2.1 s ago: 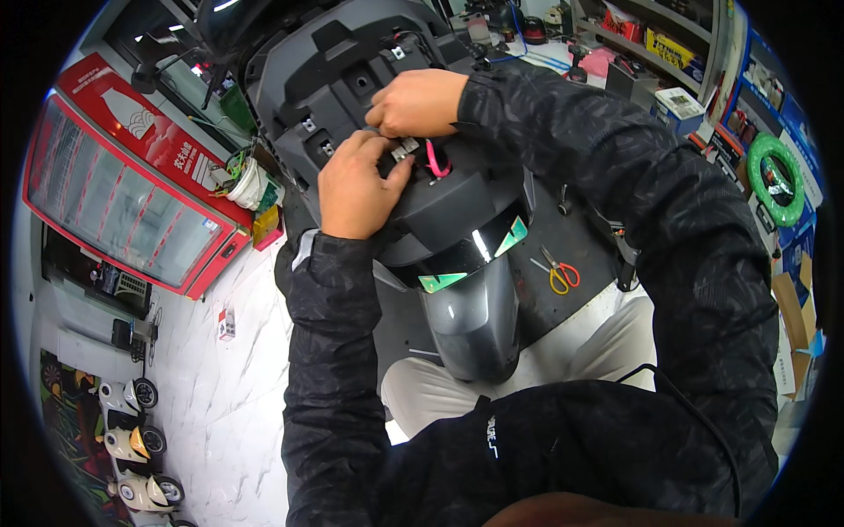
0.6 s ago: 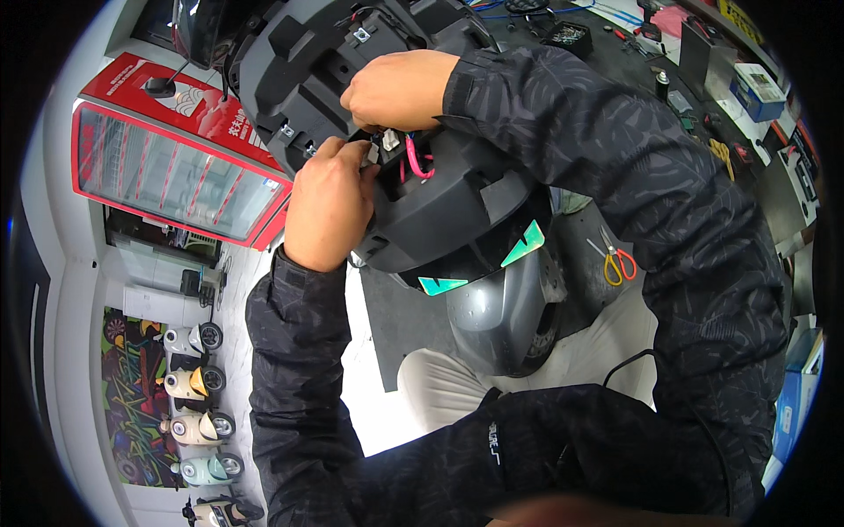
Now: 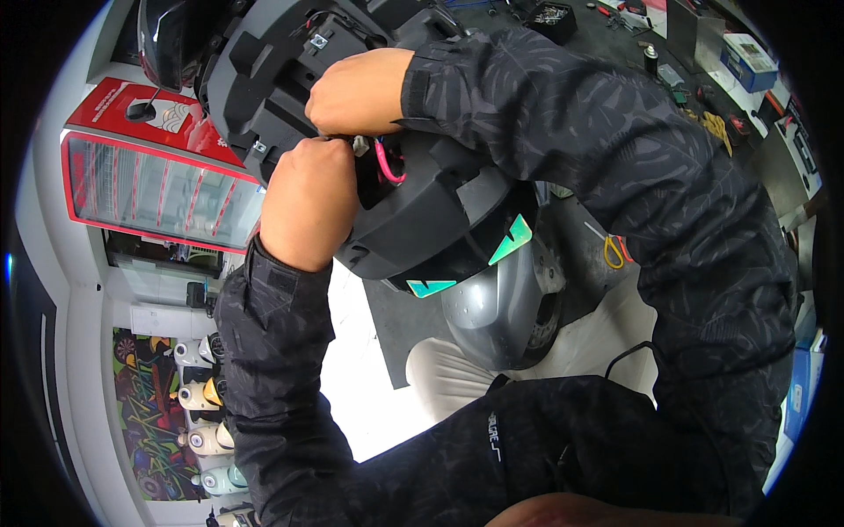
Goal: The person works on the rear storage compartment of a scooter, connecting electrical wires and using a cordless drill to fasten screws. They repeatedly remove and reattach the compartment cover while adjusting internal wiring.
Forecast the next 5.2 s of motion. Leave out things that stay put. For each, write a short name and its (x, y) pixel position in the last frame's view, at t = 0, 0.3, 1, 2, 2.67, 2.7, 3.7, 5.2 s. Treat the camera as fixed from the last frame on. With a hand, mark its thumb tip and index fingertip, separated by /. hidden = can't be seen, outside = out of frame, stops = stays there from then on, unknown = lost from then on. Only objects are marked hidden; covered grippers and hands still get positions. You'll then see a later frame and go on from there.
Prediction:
left hand: (343, 171)/(335, 172) (346, 170)/(340, 160) (340, 173)/(333, 158) (342, 166)/(333, 158) (334, 182)/(273, 161) (334, 182)/(267, 164) (334, 183)/(287, 160) (321, 203)/(290, 171)
right hand: (355, 117)/(354, 116) (357, 117)/(359, 117) (361, 117)/(359, 120) (357, 124)/(357, 114) (378, 133)/(369, 125) (380, 133)/(372, 123) (397, 128)/(369, 121) (415, 113)/(397, 110)

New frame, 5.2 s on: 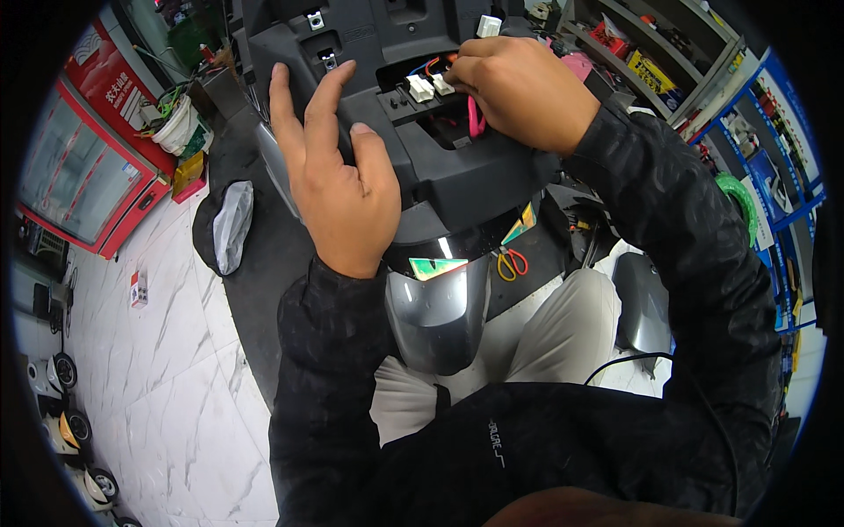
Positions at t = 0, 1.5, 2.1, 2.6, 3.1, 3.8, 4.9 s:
left hand: (351, 131)/(352, 69) (312, 111)/(289, 73) (390, 196)/(278, 160) (363, 154)/(271, 144) (353, 131)/(259, 124) (466, 150)/(412, 79) (349, 371)/(346, 367)
right hand: (478, 87)/(458, 76) (634, 356)/(635, 353) (569, 215)/(569, 199) (470, 71)/(490, 40) (465, 66)/(489, 33) (466, 62)/(488, 27) unknown

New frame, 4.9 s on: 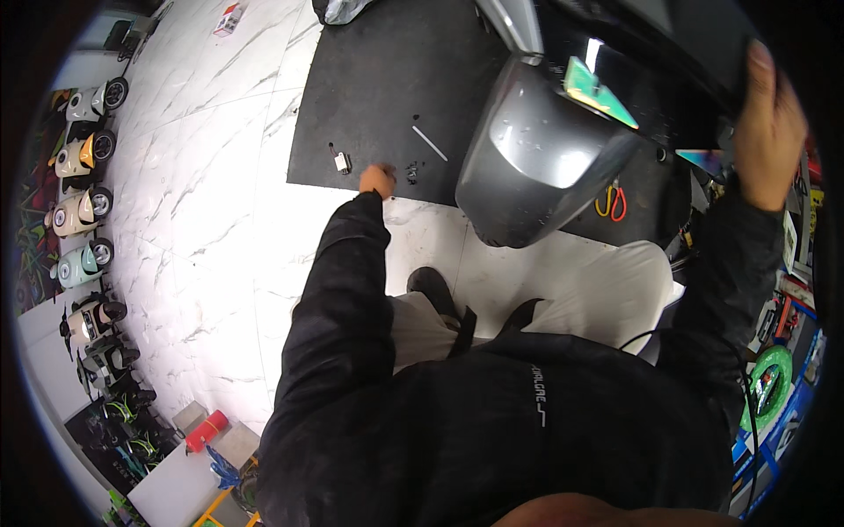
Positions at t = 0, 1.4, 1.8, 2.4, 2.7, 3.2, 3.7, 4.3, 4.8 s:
cordless drill with long bit: hidden hidden hidden hidden hidden hidden (604, 300) (615, 293) (668, 332)
small metal screw: hidden hidden hidden hidden hidden hidden hidden (612, 241) (672, 157)
left hand: (390, 172)/(390, 168) (414, 176)/(410, 172) (398, 173)/(393, 172) (373, 141)/(371, 134) (329, 31)/(339, 8) (678, 12)/(706, 8) (637, 224)/(641, 201) (616, 238)/(617, 224) (666, 161)/(664, 146)

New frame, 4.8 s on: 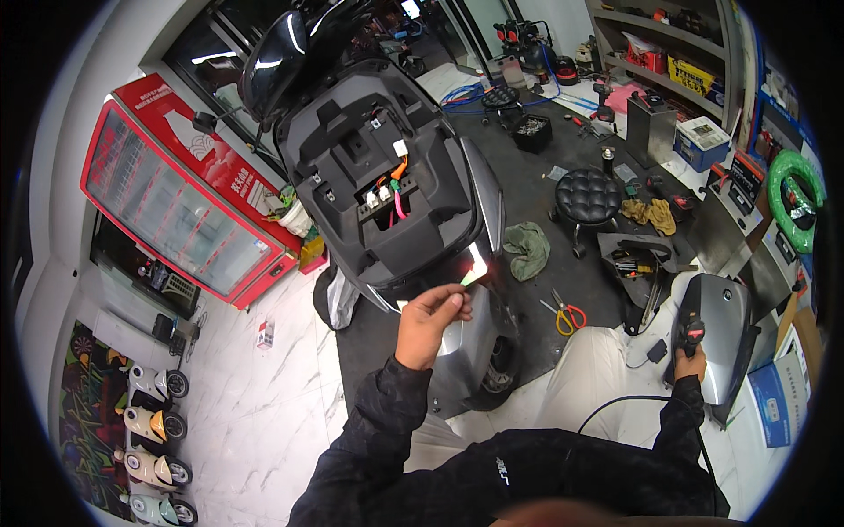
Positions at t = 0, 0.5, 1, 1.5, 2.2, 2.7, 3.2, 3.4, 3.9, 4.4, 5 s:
cordless drill with long bit: (691, 332) (632, 347) (613, 347) (616, 351) (627, 306) (603, 301) (558, 313) (548, 317) (519, 340) stops
small metal screw: (467, 291) (457, 268) (441, 281) (459, 288) (503, 215) (476, 219) (453, 208) stops
left hand: (458, 299)/(464, 290) (432, 266)/(450, 261) (422, 278)/(442, 273) (445, 282)/(458, 281) (451, 250)/(427, 211) (447, 237)/(428, 198) (447, 235)/(423, 194) stops
right hand: (679, 351)/(690, 340) (591, 373)/(601, 346) (577, 371)/(580, 351) (584, 375)/(593, 355) (600, 338)/(591, 322) (574, 327)/(568, 313) (526, 336)/(532, 315) (515, 335)/(520, 312) (506, 345)/(514, 318) (503, 344)/(512, 321) (500, 341)/(509, 316)

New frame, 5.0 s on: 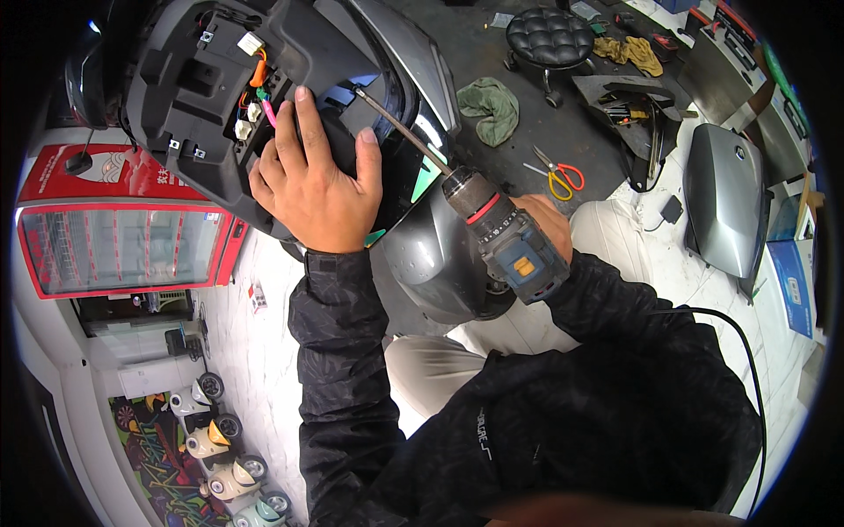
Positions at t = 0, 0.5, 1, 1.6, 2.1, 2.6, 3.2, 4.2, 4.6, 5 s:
cordless drill with long bit: (508, 240) (508, 236) (506, 235) (502, 238) (553, 239) (675, 159) (682, 165) (576, 201) (516, 311) (554, 326)
right hand: (490, 247)/(494, 213) (495, 241)/(500, 205) (495, 240)/(500, 206) (503, 233)/(506, 198) (538, 226)/(546, 199) (641, 165)/(650, 153) (638, 188)/(643, 175) (570, 227)/(587, 214) (476, 332)/(491, 291) (537, 366)/(540, 325)

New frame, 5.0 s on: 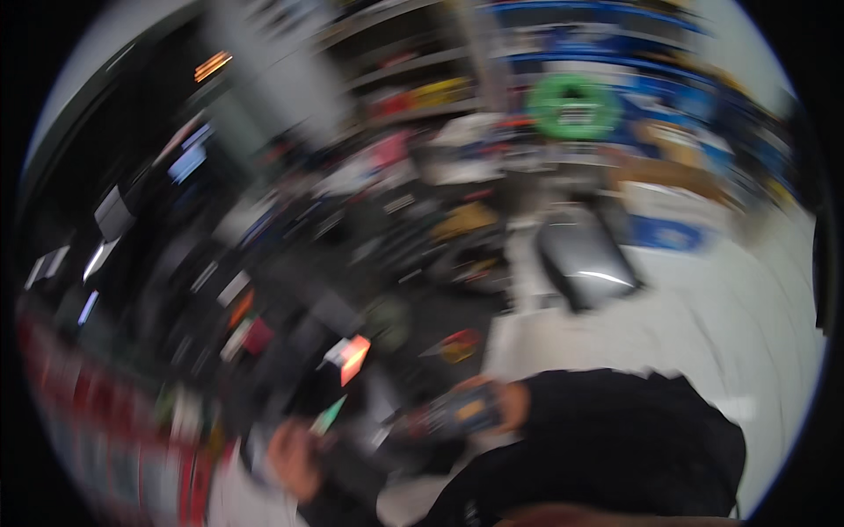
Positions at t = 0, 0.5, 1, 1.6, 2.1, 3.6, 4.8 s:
cordless drill with long bit: (458, 412) (371, 281) (246, 231) (235, 233) (214, 232) (216, 235) (458, 326)
left hand: (302, 423)/(312, 429) (205, 369)/(197, 361) (189, 303)/(157, 284) unknown
right hand: (467, 444)/(448, 416) (364, 327)/(354, 308) (253, 257)/(257, 247) (243, 257)/(250, 245) (233, 248)/(238, 237) (231, 242)/(235, 232) (434, 337)/(430, 315)

